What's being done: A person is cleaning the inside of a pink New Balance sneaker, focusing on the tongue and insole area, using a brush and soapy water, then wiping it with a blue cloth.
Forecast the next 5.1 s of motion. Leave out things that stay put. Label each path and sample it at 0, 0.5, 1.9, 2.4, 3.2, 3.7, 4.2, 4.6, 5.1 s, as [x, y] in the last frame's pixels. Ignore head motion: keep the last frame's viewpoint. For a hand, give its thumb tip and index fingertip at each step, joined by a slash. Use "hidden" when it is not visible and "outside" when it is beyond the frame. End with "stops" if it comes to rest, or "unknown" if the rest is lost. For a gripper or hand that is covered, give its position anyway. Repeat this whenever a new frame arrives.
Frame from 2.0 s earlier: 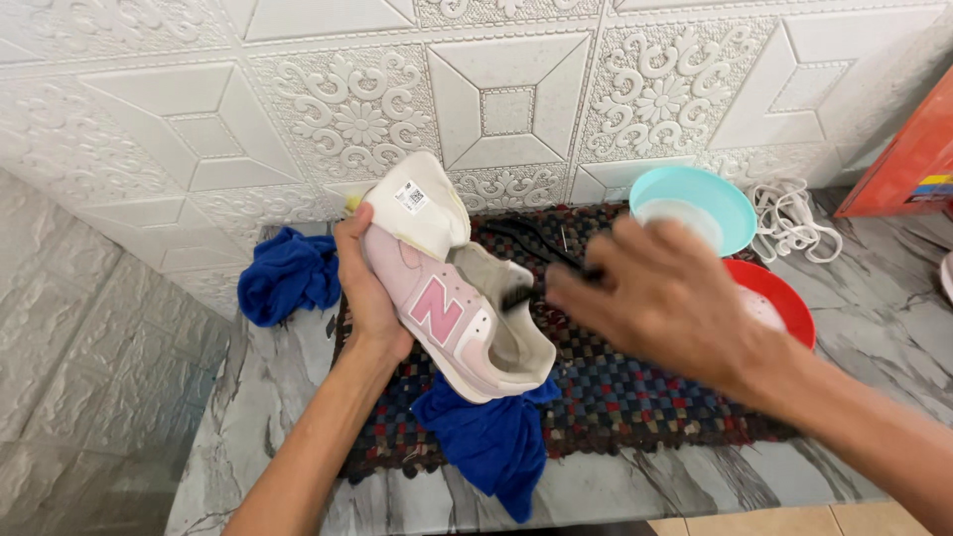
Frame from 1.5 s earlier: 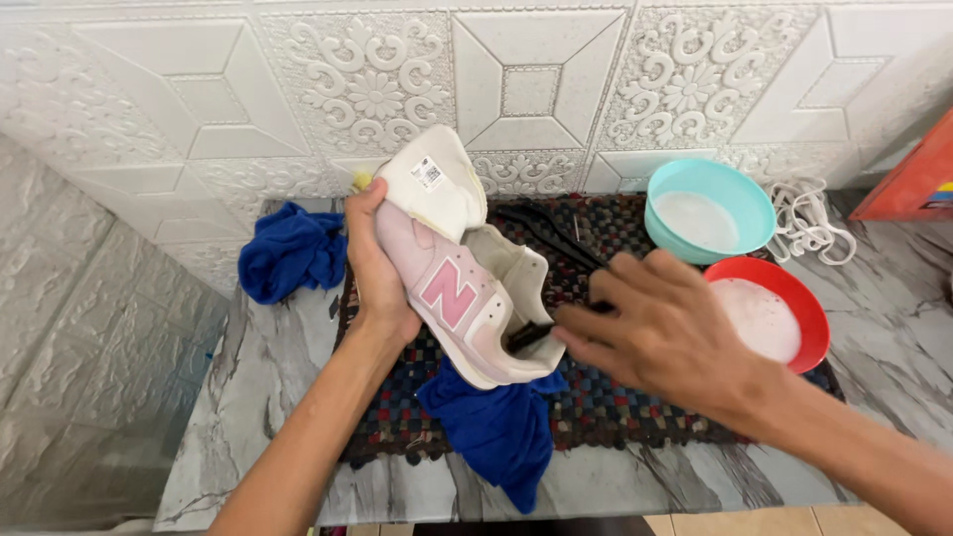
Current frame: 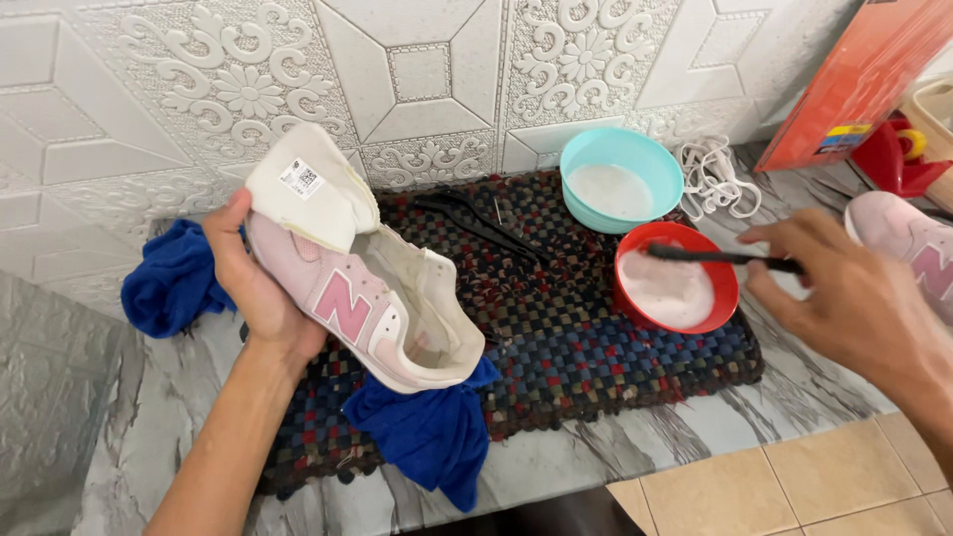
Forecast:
black cleaning brush: [725, 258] [617, 249] [477, 308] [470, 262] [650, 164] [744, 192] [736, 243] [510, 292] [439, 283]
right hand: [755, 281]/[747, 250] [673, 281]/[632, 254] [470, 329]/[474, 319] [463, 276]/[461, 270] [663, 181]/[654, 164] [766, 201]/[753, 179] [770, 257]/[750, 242] [553, 300]/[527, 292] [462, 298]/[460, 281]

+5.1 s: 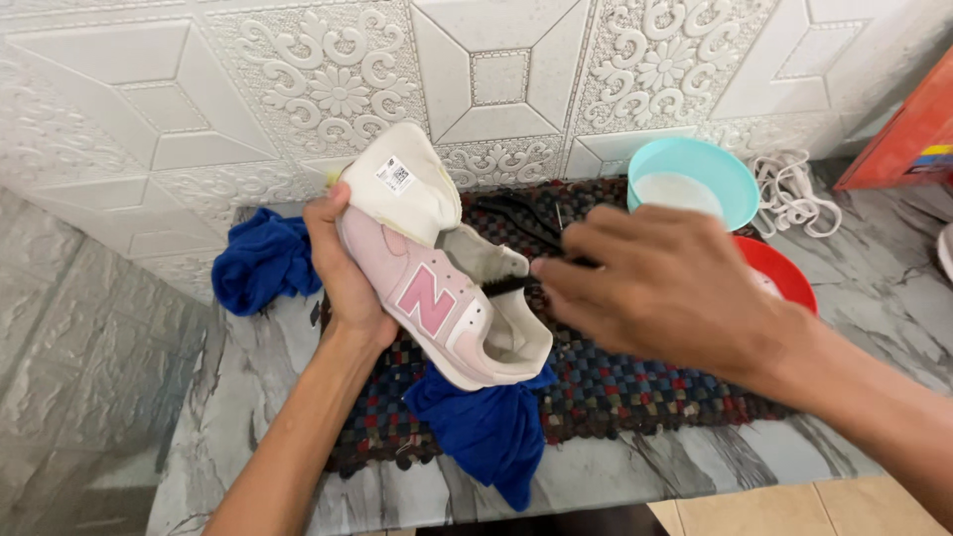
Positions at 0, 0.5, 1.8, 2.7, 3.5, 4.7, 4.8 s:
black cleaning brush: [521, 281] [713, 196] [783, 240] [458, 237] [702, 196] [800, 295] [835, 269]
right hand: [543, 298]/[543, 282] [739, 207]/[717, 196] [845, 264]/[808, 241] [520, 240]/[481, 235] [732, 203]/[703, 197] [826, 318]/[819, 272] [873, 279]/[850, 249]

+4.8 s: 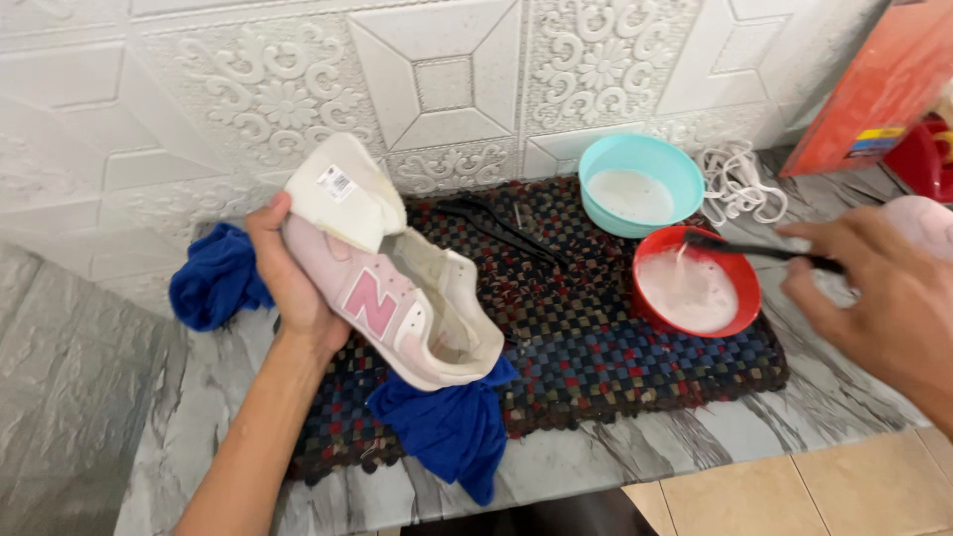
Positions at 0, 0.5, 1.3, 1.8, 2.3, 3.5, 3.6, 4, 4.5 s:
black cleaning brush: [767, 252] [552, 252] [454, 323] [668, 147] [684, 178] [587, 269] [510, 309] [438, 289] [458, 331]
right hand: [801, 260]/[778, 232] [628, 286]/[581, 263] [490, 354]/[492, 339] [696, 166]/[689, 147] [711, 196]/[692, 179] [643, 303]/[612, 274] [554, 333]/[532, 314] [507, 319]/[466, 299] [502, 367]/[488, 339]

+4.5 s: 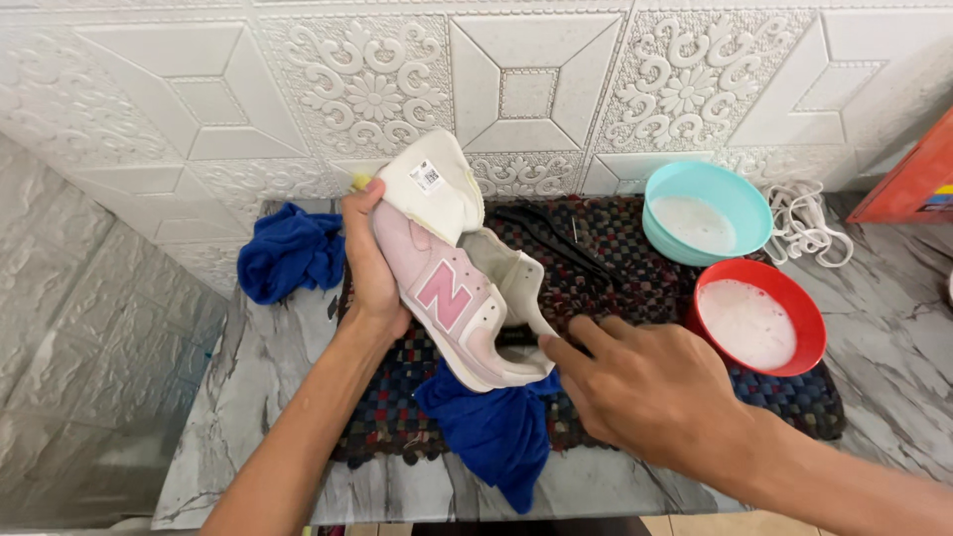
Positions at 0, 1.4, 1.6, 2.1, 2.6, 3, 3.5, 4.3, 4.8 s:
black cleaning brush: [524, 337] [832, 228] [819, 297] [806, 268] [544, 273] [510, 331] [516, 285] [731, 146] [739, 193]
right hand: [565, 377]/[553, 348] [861, 246]/[847, 214] [856, 323]/[832, 280] [859, 299]/[821, 271] [564, 274]/[579, 291] [536, 347]/[547, 337] [556, 298]/[518, 297] [754, 174]/[756, 148] [762, 211]/[744, 197]

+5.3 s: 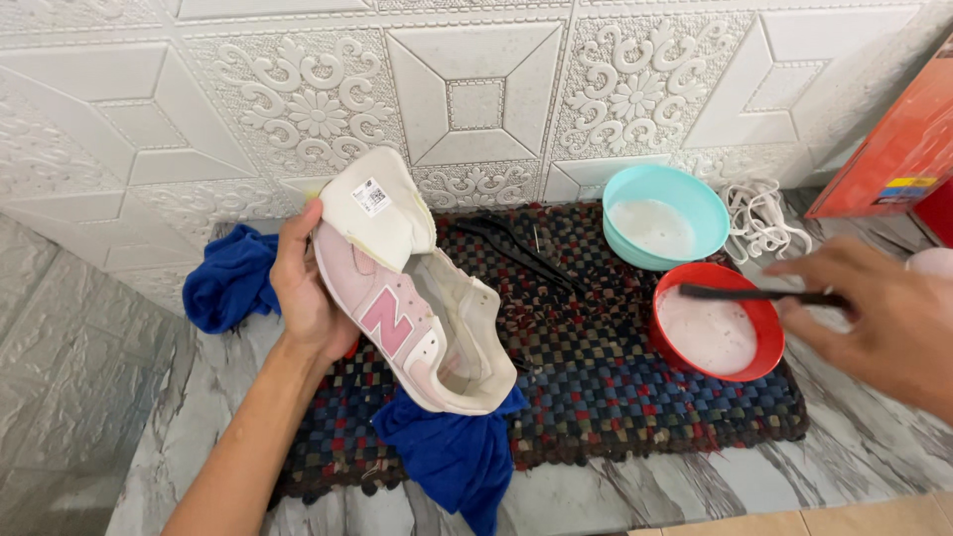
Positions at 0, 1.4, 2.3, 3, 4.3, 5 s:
black cleaning brush: [762, 295] [480, 271] [684, 159] [699, 204] [481, 322] [456, 303]
right hand: [788, 313]/[768, 283] [510, 273]/[465, 282] [695, 183]/[715, 154] [725, 222]/[716, 201] [534, 303]/[492, 321] [492, 299]/[485, 303]

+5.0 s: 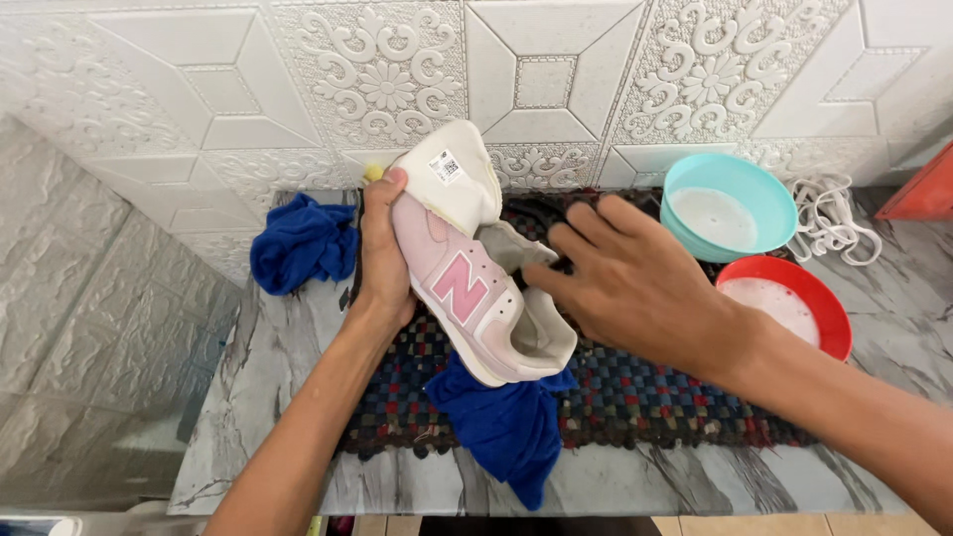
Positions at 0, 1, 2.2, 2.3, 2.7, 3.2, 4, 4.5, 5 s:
black cleaning brush: [524, 277] [576, 268] [803, 183] [823, 214] [828, 304] [634, 303] [571, 293] [588, 304] [595, 263]
right hand: [561, 275]/[554, 279] [586, 279]/[546, 271] [827, 190]/[812, 176] [851, 225]/[829, 207] [877, 325]/[846, 302] [653, 324]/[657, 318] [588, 298]/[610, 314] [571, 319]/[582, 319] [584, 278]/[604, 286]

